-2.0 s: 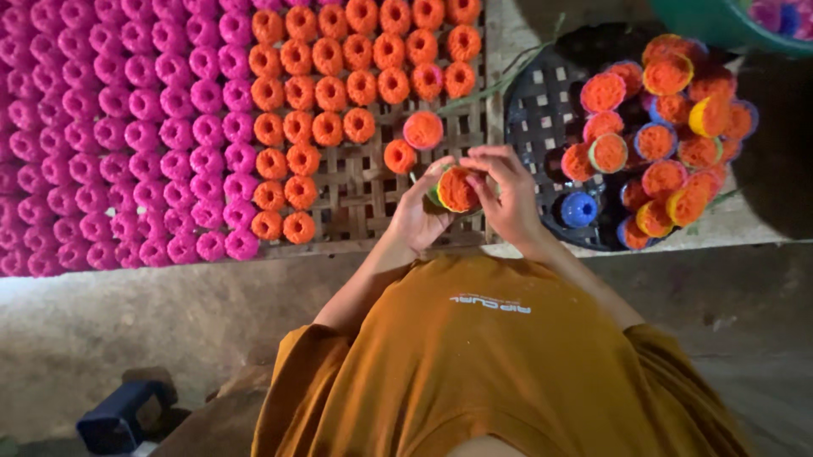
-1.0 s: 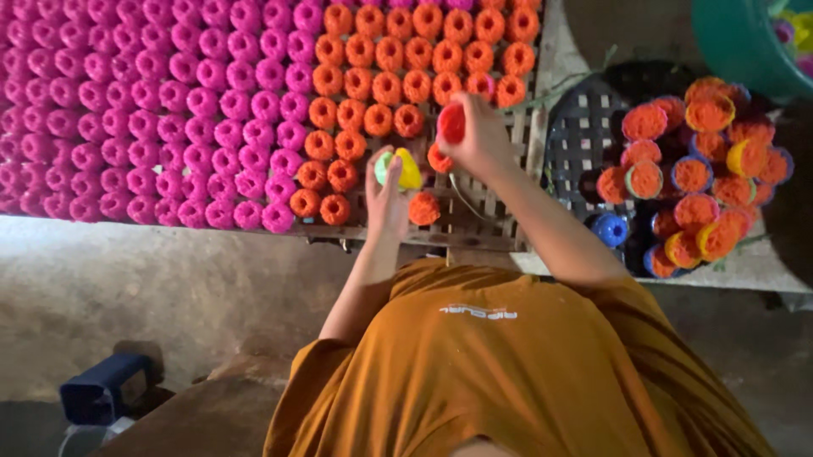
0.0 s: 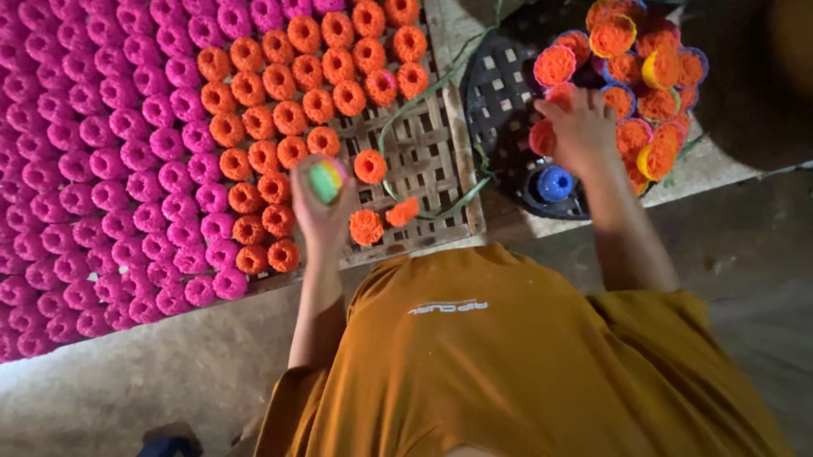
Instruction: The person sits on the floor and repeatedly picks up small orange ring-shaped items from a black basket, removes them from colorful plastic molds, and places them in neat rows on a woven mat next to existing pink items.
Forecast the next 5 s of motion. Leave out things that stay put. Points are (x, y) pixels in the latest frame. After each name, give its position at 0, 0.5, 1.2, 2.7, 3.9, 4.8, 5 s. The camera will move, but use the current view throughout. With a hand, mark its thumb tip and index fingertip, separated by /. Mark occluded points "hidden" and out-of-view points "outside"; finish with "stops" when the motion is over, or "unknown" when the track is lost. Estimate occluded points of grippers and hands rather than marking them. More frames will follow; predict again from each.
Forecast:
stack of colorful plastic molds: (325, 180) (402, 187) (357, 198) (370, 197) (400, 189) (379, 182) (367, 178)
light green plastic mold: (498, 151) (439, 181) (406, 185) hidden hidden hidden hidden
reddish pink plastic mold: (544, 137) (425, 187) hidden hidden hidden hidden hidden
pink plastic mold: (560, 98) (560, 98) (560, 98) (560, 98) (420, 189) (397, 182) hidden
orange ring: hidden hidden (387, 181) (353, 140) stops
orange ring: hidden hidden hidden hidden (433, 182) (408, 176) (419, 167)
left hand: (353, 182)/(326, 159) (404, 183)/(413, 165) (375, 197)/(360, 175) (382, 202)/(374, 175) (393, 190)/(399, 168) (397, 194)/(370, 166) (388, 189)/(348, 160)
right hand: (542, 142)/(531, 109) (440, 198)/(418, 155) (396, 194)/(392, 180) (394, 216)/(389, 193) (429, 221)/(419, 149) (420, 176)/(424, 164) (478, 131)/(471, 103)

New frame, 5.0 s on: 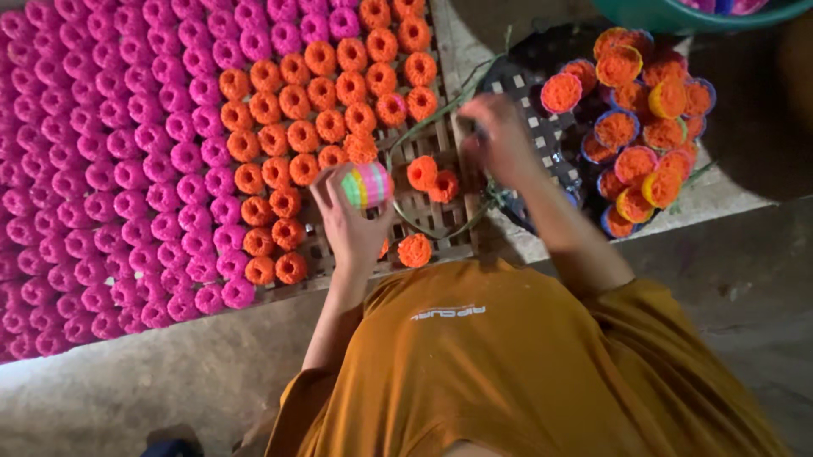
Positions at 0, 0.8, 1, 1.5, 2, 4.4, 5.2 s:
stack of colorful plastic molds: (366, 185) (404, 191) (398, 198) (369, 196) (344, 190) hidden hidden
pink plastic mold: (561, 93) (425, 190) (417, 203) (384, 198) hidden hidden hidden
orange ring: (362, 188) (362, 188) (362, 188) hidden hidden (351, 201) (287, 218)
orange ring: hidden hidden hidden hidden hidden (401, 209) (319, 209)
left hand: (386, 196)/(347, 168) (412, 200)/(402, 173) (404, 204)/(394, 176) (387, 208)/(357, 181) (370, 202)/(352, 174) (362, 196)/(351, 183) (305, 210)/(289, 207)
right hand: (476, 141)/(468, 114) (429, 225)/(402, 155) (418, 242)/(393, 165) (406, 196)/(406, 185) (388, 159)/(391, 116) (494, 29)/(497, 6) (335, 200)/(327, 182)

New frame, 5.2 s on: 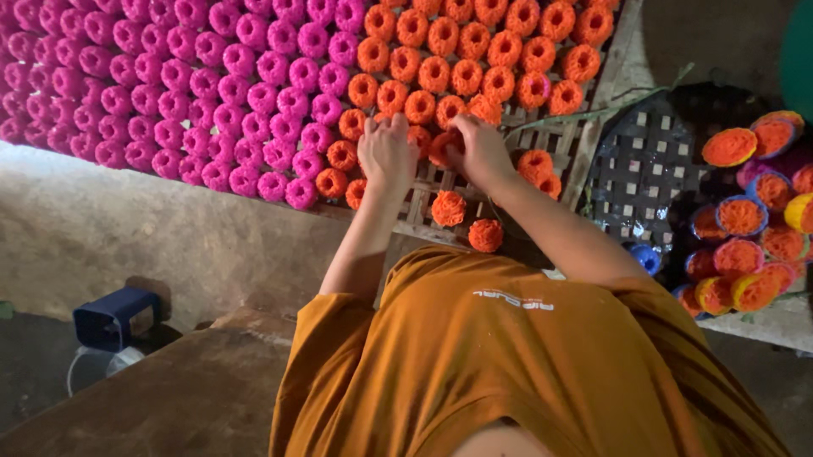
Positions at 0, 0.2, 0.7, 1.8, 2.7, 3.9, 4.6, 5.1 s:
orange ring: (448, 208) (448, 208) (450, 187) (416, 163) (414, 154) (426, 152) (416, 158) (416, 158)
orange ring: (485, 235) (485, 235) (485, 235) (485, 235) (446, 195) (412, 186) stops
orange ring: (484, 110) (484, 110) (484, 110) (443, 168) (447, 180) stops
orange ring: (443, 149) (444, 148) (455, 134) stops
orange ring: hidden hidden (514, 181) (514, 181) (497, 167) (454, 159) (448, 163) (448, 163)
orange ring: (535, 165) (535, 165) (535, 165) (535, 165) (535, 165) (535, 165) (542, 148) (511, 96)
left hand: (413, 142)/(401, 131) (422, 135)/(412, 130) (424, 202)/(424, 171) (412, 159)/(408, 151) (451, 200)/(441, 180) (423, 150)/(414, 135) (498, 177)/(507, 152) (520, 228)/(533, 216)
right hand: (448, 149)/(451, 129) (442, 141)/(453, 129) (440, 195)/(447, 164) (450, 164)/(461, 156) (501, 169)/(503, 148) (469, 152)/(457, 138) (534, 148)/(543, 133) (495, 102)/(508, 89)

